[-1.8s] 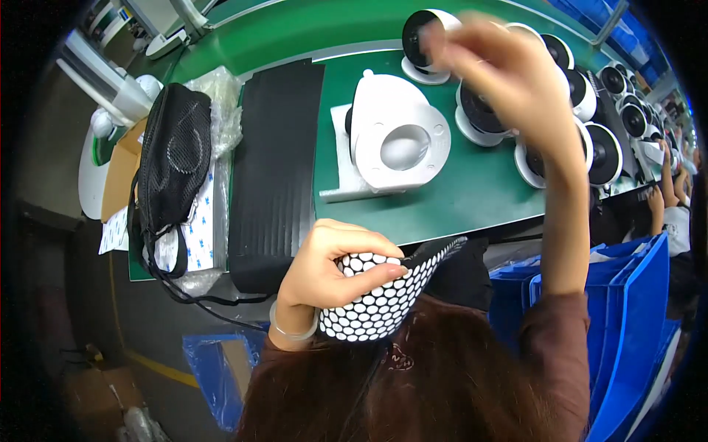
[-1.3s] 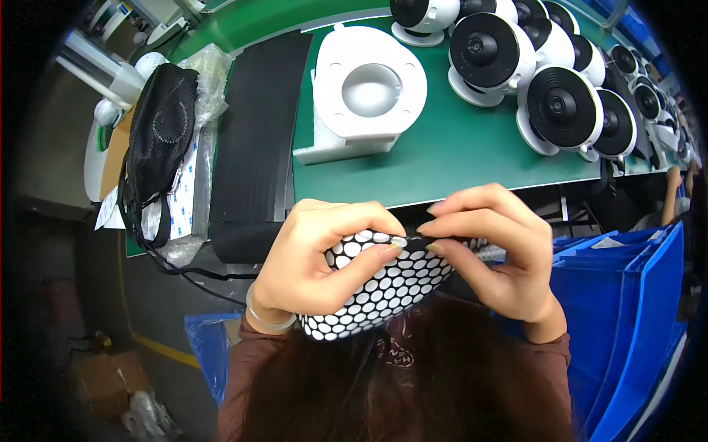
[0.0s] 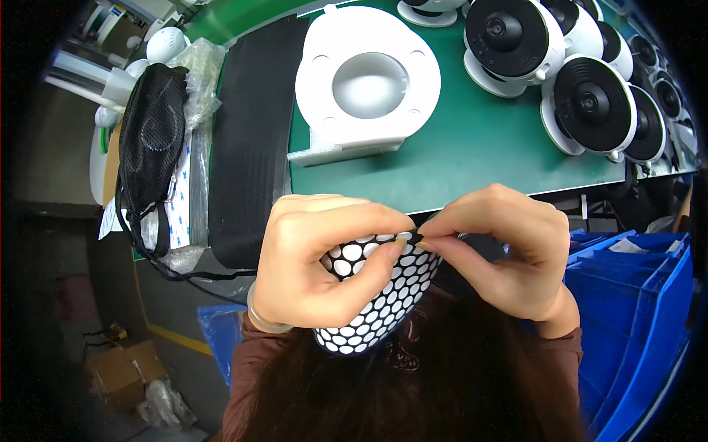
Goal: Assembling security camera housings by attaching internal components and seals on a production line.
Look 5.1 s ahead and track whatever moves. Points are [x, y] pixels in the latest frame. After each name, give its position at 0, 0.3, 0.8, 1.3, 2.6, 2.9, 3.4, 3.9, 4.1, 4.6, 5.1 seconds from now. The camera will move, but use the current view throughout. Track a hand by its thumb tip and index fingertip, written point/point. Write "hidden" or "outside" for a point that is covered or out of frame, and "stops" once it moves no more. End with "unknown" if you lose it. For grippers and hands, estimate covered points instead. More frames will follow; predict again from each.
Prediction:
sheet of round adhesive pads: [382, 296] [384, 292] [386, 291] [376, 285] [396, 243] [353, 274] [397, 267] [387, 277] [388, 279] [381, 268] [373, 238]
left hand: [383, 254]/[397, 223] [385, 244]/[396, 221] [385, 248]/[394, 230] [373, 223]/[372, 206] [346, 172]/[328, 158] [359, 241]/[358, 230] [371, 246]/[374, 211] [371, 259]/[369, 238] [371, 260]/[371, 237] [368, 231]/[368, 217] [349, 188]/[341, 174]
right hand: [437, 240]/[438, 229] [434, 234]/[439, 221] [435, 239]/[434, 225] [451, 233]/[455, 222] [454, 68]/[449, 36] [409, 237]/[392, 199] [426, 240]/[424, 223] [426, 244]/[425, 230] [429, 243]/[427, 229] [422, 223]/[415, 212] [406, 202]/[403, 190]

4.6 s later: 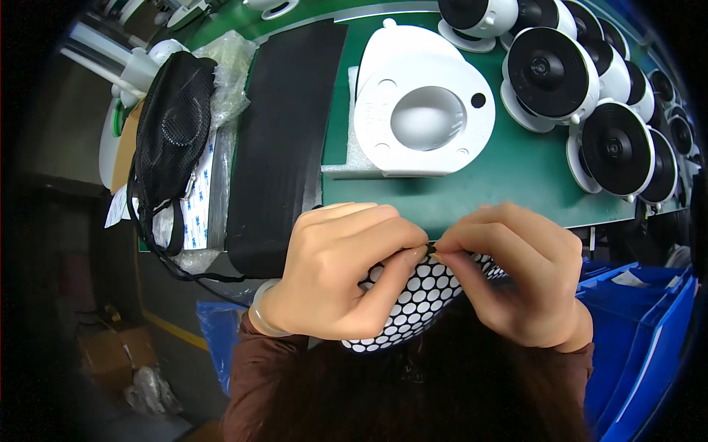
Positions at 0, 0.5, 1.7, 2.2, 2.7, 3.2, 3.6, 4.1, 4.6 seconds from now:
sheet of round adhesive pads: [418, 296] [410, 265] [445, 245] [432, 263] [450, 250] [461, 295] [495, 291] [452, 306] [412, 265]
white round camera housing: [273, 6] [273, 6] [273, 6] outside hidden [657, 361] [620, 330] [649, 339] [649, 339]
left hand: [408, 259]/[410, 245] [390, 212]/[384, 198] [397, 177]/[388, 174] [400, 216]/[387, 202] [372, 207]/[371, 205] [439, 248]/[432, 246] [477, 252]/[467, 255] [424, 273]/[419, 265] [389, 223]/[388, 216]
right hand: [459, 254]/[457, 245] [451, 236]/[453, 226] outside outside unknown

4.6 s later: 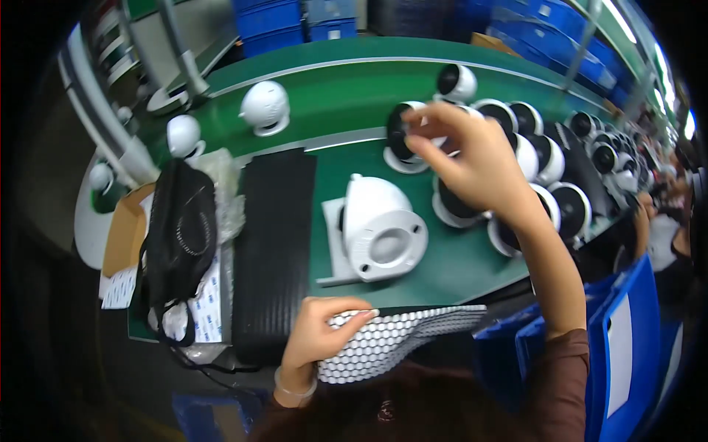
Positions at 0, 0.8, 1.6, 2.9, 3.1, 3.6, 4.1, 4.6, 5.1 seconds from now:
sheet of round adhesive pads: [387, 340] hidden [387, 345] [395, 349] [386, 341] [419, 342] [410, 344] [398, 315] [396, 316]
white round camera housing: [265, 107] [285, 115] [692, 234] hidden hidden [636, 296] hidden hidden hidden
left hand: [367, 315]/[365, 310] [353, 324]/[347, 322] [370, 337]/[371, 333] [394, 324]/[395, 316] [385, 329]/[387, 317] [395, 324]/[398, 318] [396, 319]/[394, 317] [379, 290]/[361, 276] [372, 283]/[361, 263]
right hand: [412, 149]/[410, 125] [267, 110]/[274, 82] unknown

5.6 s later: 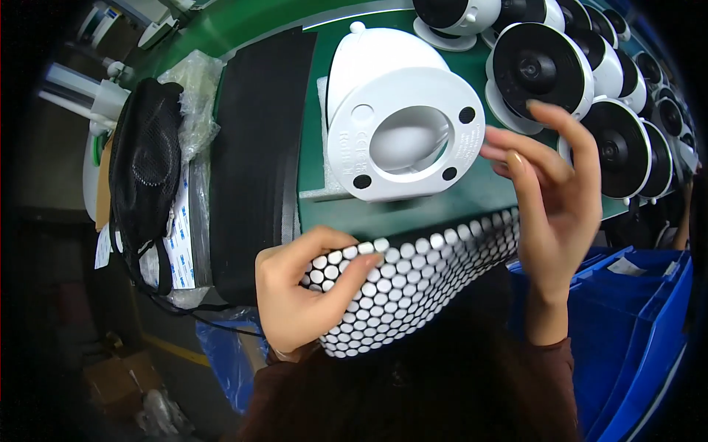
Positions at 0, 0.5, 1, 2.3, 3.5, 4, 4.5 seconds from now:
sheet of round adhesive pads: [404, 285] [403, 325] [404, 327] [399, 298] [396, 275] [367, 282] [353, 293]
white round camera housing: [403, 116] [403, 116] [403, 116] [403, 116] [410, 107] [340, 1] outside
left hand: [358, 257]/[348, 248] [392, 291]/[397, 276] [394, 283]/[399, 274] [381, 242]/[382, 236] [369, 229]/[365, 224] [319, 255]/[323, 251] [317, 287]/[316, 278]
right hand: [508, 166]/[514, 121] [448, 285]/[446, 270] [461, 273]/[457, 264] [466, 243]/[467, 236] [381, 95]/[390, 79] outside outside

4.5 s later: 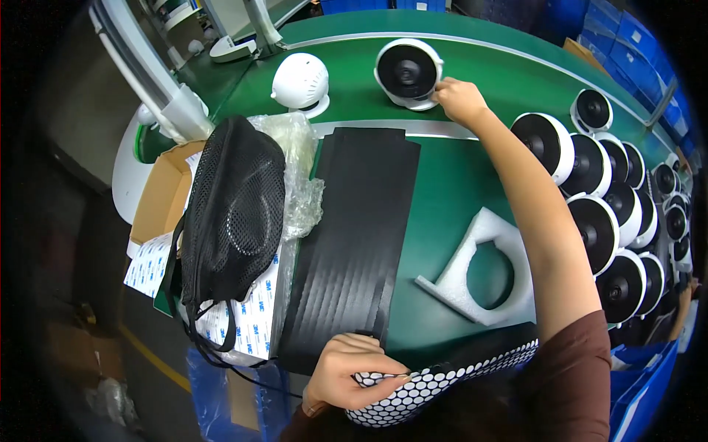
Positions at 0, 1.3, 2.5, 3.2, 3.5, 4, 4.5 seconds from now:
sheet of round adhesive pads: [431, 385] [450, 379] [465, 400] [461, 404] [485, 400] [480, 408] [480, 390]
white round camera housing: [409, 73] [507, 81] hidden hidden hidden hidden hidden
white round camera housing: [301, 84] [376, 57] [505, 297] stops
left hand: [401, 378]/[404, 372] [412, 361]/[408, 356] [455, 380]/[457, 373] [453, 389]/[458, 380] [468, 386]/[485, 369] [475, 384]/[482, 379] [465, 363]/[471, 361]
right hand: [438, 99]/[435, 101] [405, 20]/[394, 43] [514, 368]/[534, 336] [503, 383]/[510, 360] [506, 387]/[512, 373] [506, 385]/[510, 381] [521, 373]/[523, 370]

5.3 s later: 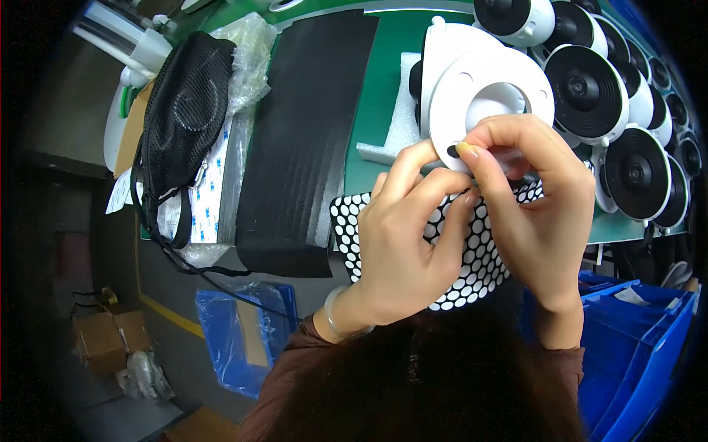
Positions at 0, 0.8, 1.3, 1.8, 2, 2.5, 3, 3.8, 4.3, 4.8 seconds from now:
sheet of round adhesive pads: [470, 249] [474, 299] [485, 306] [483, 299] [482, 293] [479, 252] [479, 249] [488, 286] [488, 283] [487, 278]
white round camera housing: [485, 94] [484, 106] [484, 106] [484, 106] [484, 106] [479, 106] [477, 107] [469, 99] stops
left hand: [465, 198]/[470, 182] [448, 263]/[466, 247] [470, 248]/[473, 245] [464, 236]/[468, 232] [458, 227]/[461, 223] [445, 194]/[443, 192] [449, 199]/[448, 196] [463, 235]/[470, 223] [467, 235]/[470, 226] [464, 226]/[466, 217]
right hand: [479, 152]/[484, 144] [513, 272]/[513, 251] [509, 263]/[520, 254] [509, 256]/[517, 246] [517, 252]/[523, 245] [532, 158]/[531, 147] [522, 153]/[530, 143] [522, 243]/[521, 221] [514, 247]/[521, 233] [512, 240]/[518, 225]

